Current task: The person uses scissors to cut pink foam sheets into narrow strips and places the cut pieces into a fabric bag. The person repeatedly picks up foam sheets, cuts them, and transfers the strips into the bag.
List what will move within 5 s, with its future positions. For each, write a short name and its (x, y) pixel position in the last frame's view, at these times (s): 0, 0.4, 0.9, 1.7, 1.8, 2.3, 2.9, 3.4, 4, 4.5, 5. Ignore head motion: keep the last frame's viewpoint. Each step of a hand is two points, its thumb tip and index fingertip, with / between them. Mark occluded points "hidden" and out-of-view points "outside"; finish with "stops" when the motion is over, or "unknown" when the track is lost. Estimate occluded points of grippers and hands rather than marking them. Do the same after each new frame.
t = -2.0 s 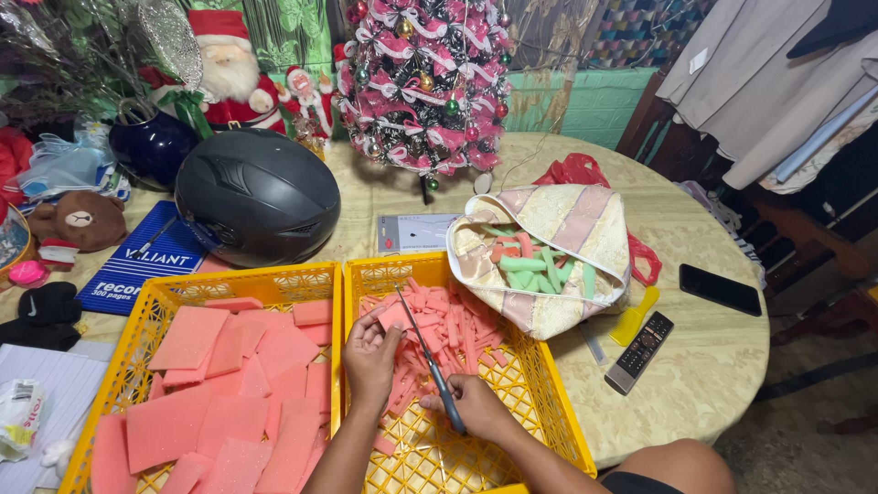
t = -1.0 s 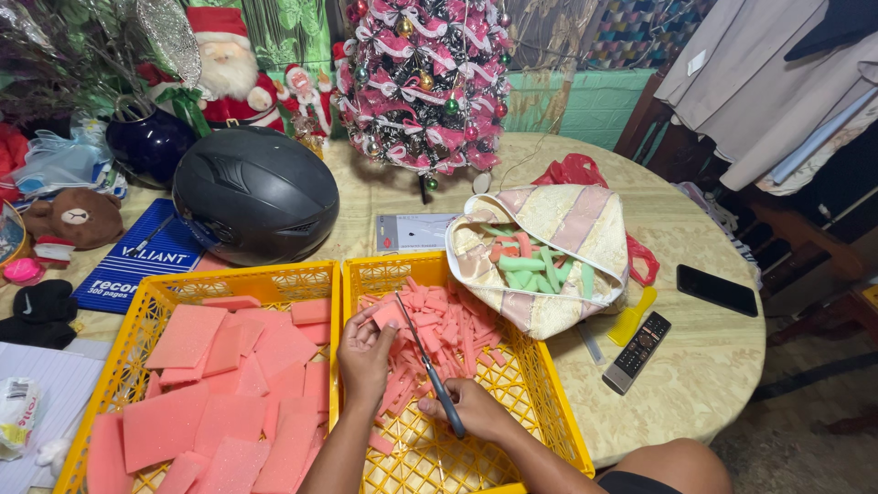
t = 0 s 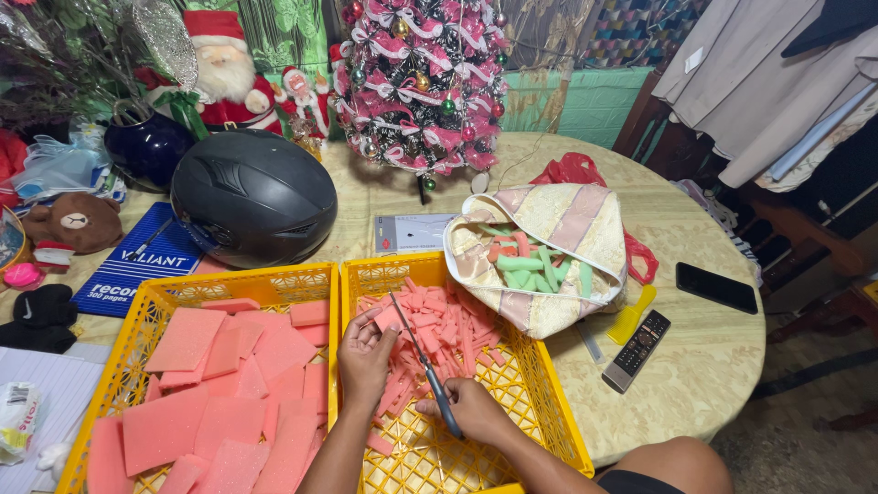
left hand: (395, 328)/(380, 309) (391, 327)/(379, 309) (391, 327)/(381, 309) (382, 324)/(373, 307) (379, 323)/(368, 306) (389, 325)/(382, 305) (389, 326)/(382, 306) (384, 324)/(373, 304) (388, 327)/(380, 305) (378, 324)/(363, 316) (385, 325)/(376, 317)

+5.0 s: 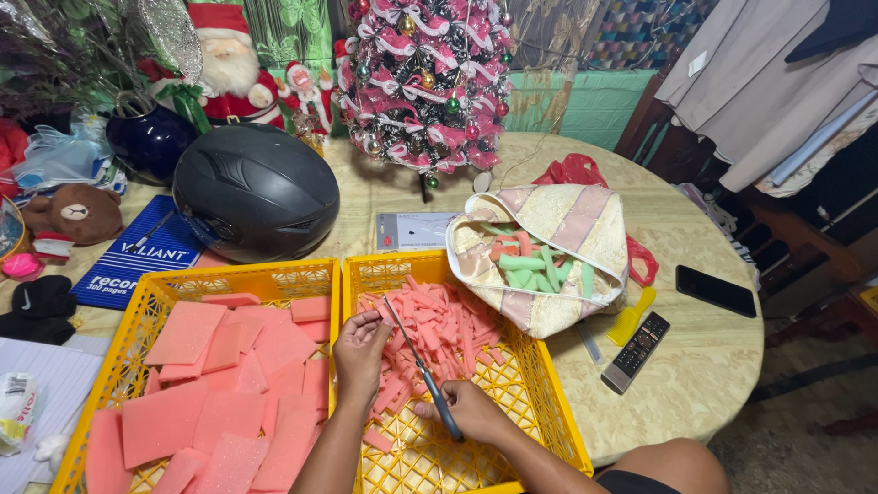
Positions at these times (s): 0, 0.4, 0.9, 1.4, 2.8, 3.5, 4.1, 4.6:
scissors with dark blue handles: (424, 372) (427, 372) (432, 365) (444, 358) (436, 360) (432, 365) stops
left hand: (387, 323)/(378, 315) (385, 323)/(377, 315) (381, 320)/(373, 305) (384, 332)/(380, 311) (395, 313)/(390, 303) (396, 315)/(395, 310) stops
right hand: (417, 410)/(445, 417) (420, 412)/(450, 419) (422, 395)/(434, 407) (431, 382)/(442, 400) (429, 396)/(428, 396) (424, 401)/(434, 404) (422, 401)/(439, 406) (424, 403)/(442, 410)

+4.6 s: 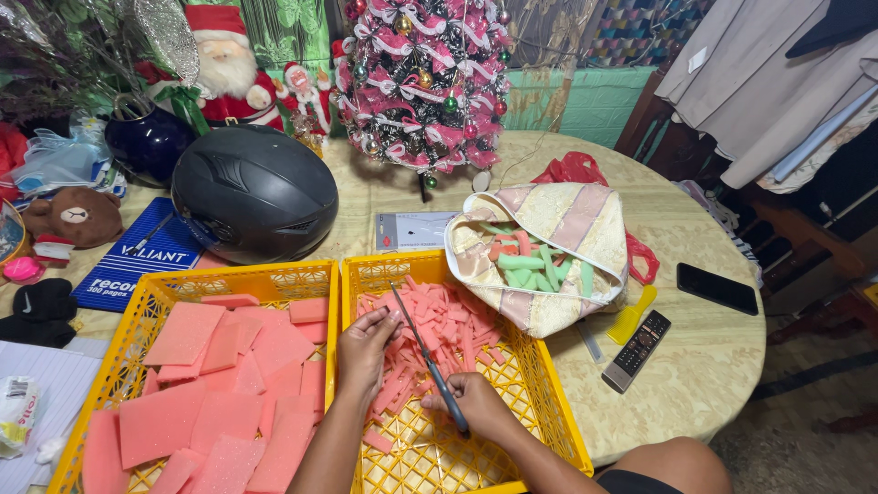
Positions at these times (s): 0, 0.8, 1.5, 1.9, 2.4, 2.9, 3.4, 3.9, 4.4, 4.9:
scissors with dark blue handles: (432, 366) (426, 369) (427, 366) (430, 369) (435, 359) (431, 360) (403, 358) (398, 359) (395, 365) (396, 366)
pink foam sheet: (226, 419) (226, 419) (226, 419) (226, 419) (226, 419) (226, 419) (226, 419) (204, 413) (181, 337) (209, 339)
left hand: (393, 317)/(391, 311) (385, 315)/(380, 298) (387, 316)/(381, 303) (392, 318)/(392, 313) (386, 316)/(375, 301) (298, 305)/(303, 302) (275, 376)/(254, 348) (251, 388)/(221, 365) (202, 353)/(198, 339) (226, 353)/(207, 342)
right hand: (424, 402)/(442, 409) (419, 409)/(441, 414) (419, 407)/(445, 413) (424, 407)/(452, 416) (424, 391)/(433, 399) (421, 401)/(440, 403) (391, 391)/(410, 381) (389, 403)/(415, 386) (390, 410)/(417, 390) (388, 412)/(414, 388)

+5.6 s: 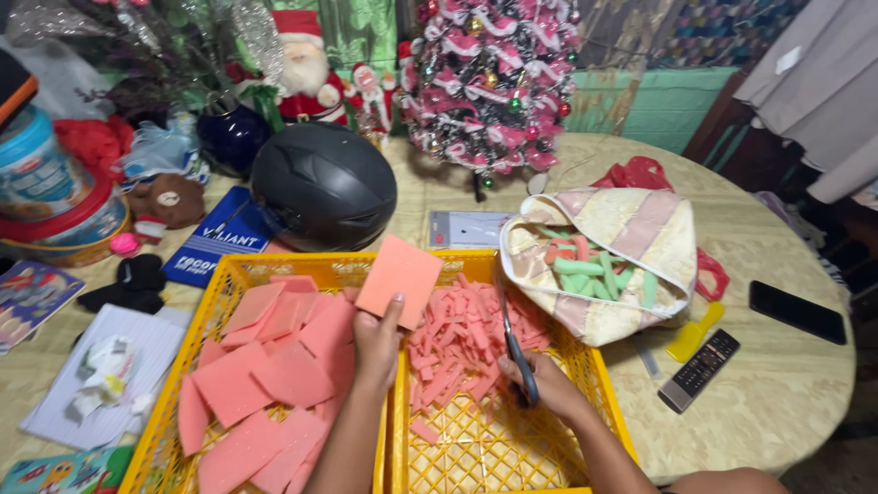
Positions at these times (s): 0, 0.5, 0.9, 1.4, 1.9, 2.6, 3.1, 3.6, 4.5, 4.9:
scissors with dark blue handles: (510, 340) (498, 343) (499, 341) (497, 343) (494, 341) stops
pink foam sheet: (399, 281) (443, 301) (446, 304) (448, 308) (440, 304) stops
left hand: (398, 299)/(397, 285) (440, 325)/(440, 310) (441, 327)/(439, 311) (444, 331)/(441, 311) (435, 326)/(432, 308) stops
right hand: (501, 362)/(512, 383) (490, 377)/(498, 387) (487, 374)/(497, 383) (486, 378)/(499, 387) (486, 380)/(505, 386) (483, 383)/(500, 388) (484, 383)/(505, 389) (481, 386)/(496, 392) (480, 382)/(497, 391) (483, 383)/(505, 391)

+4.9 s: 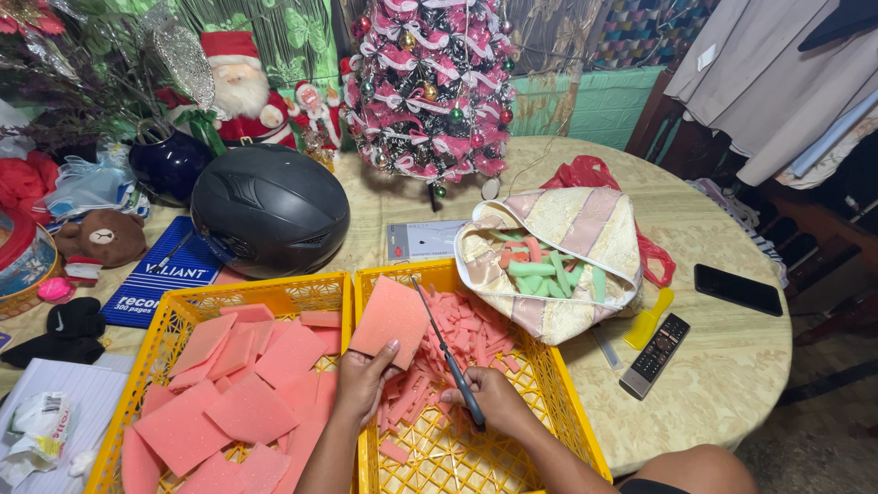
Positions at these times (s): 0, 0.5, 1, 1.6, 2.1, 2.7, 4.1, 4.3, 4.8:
right hand: (445, 396)/(467, 400) (439, 401)/(453, 404) (438, 399)/(458, 403) (442, 397)/(464, 401) (445, 401)/(448, 412) (440, 403)/(452, 410) stops

